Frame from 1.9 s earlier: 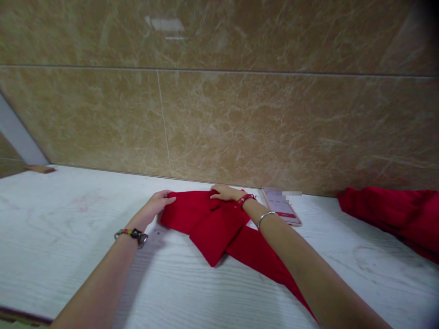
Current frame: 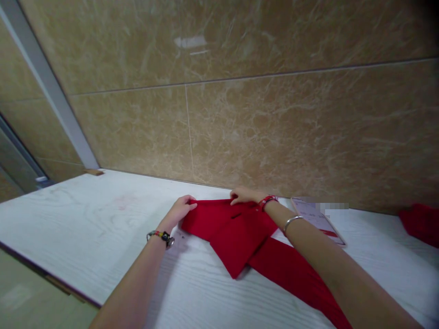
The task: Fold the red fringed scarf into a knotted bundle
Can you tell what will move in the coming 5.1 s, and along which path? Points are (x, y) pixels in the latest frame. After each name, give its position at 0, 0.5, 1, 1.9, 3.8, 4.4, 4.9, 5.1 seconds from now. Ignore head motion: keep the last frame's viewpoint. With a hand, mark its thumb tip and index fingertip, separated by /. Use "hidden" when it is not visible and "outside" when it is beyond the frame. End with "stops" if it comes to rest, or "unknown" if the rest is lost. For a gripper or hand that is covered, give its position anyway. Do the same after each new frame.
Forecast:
red fringed scarf: (241, 236) (240, 237) (238, 242) (241, 245) (247, 244) (254, 257) (264, 260) (266, 260)
left hand: (197, 205)/(197, 204) (218, 223)/(225, 220) (232, 221)/(234, 222) (224, 233)/(236, 220) (199, 227)/(207, 215) (233, 258)/(239, 246) (249, 262)/(253, 237) (256, 253)/(257, 232)
right hand: (234, 205)/(233, 203) (236, 215)/(232, 219) (241, 227)/(239, 221) (255, 232)/(241, 217) (271, 207)/(269, 201) (267, 265)/(255, 237) (307, 305)/(292, 286) outside/(287, 296)

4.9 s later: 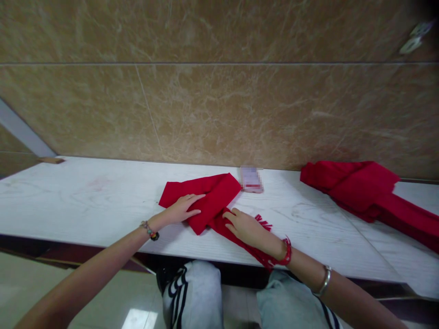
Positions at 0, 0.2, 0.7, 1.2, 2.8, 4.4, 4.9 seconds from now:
red fringed scarf: (210, 207) (210, 206) (207, 200) (208, 203) (204, 204) (205, 201) (205, 199)
left hand: (201, 209)/(205, 195) (205, 204)/(208, 192) (208, 199)/(210, 189) (216, 193)/(220, 186) unknown
right hand: (228, 222)/(224, 216) (219, 234)/(219, 221) (229, 212)/(218, 208) (230, 223)/(219, 216) (227, 224)/(216, 216) (205, 181)/(208, 172) (218, 170)/(219, 167)

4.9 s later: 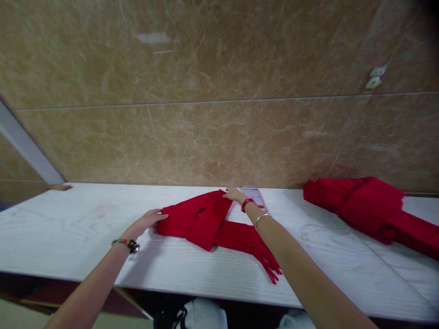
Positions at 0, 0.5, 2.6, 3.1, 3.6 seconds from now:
red fringed scarf: (209, 223) (231, 229) (372, 199) (373, 197) (396, 198)
left hand: (170, 214)/(167, 211) (192, 217)/(194, 210) (315, 178)/(314, 175) (321, 172)/(319, 172) (344, 183)/(338, 178)
right hand: (221, 192)/(221, 189) (251, 197)/(247, 193) (404, 169)/(403, 170) unknown

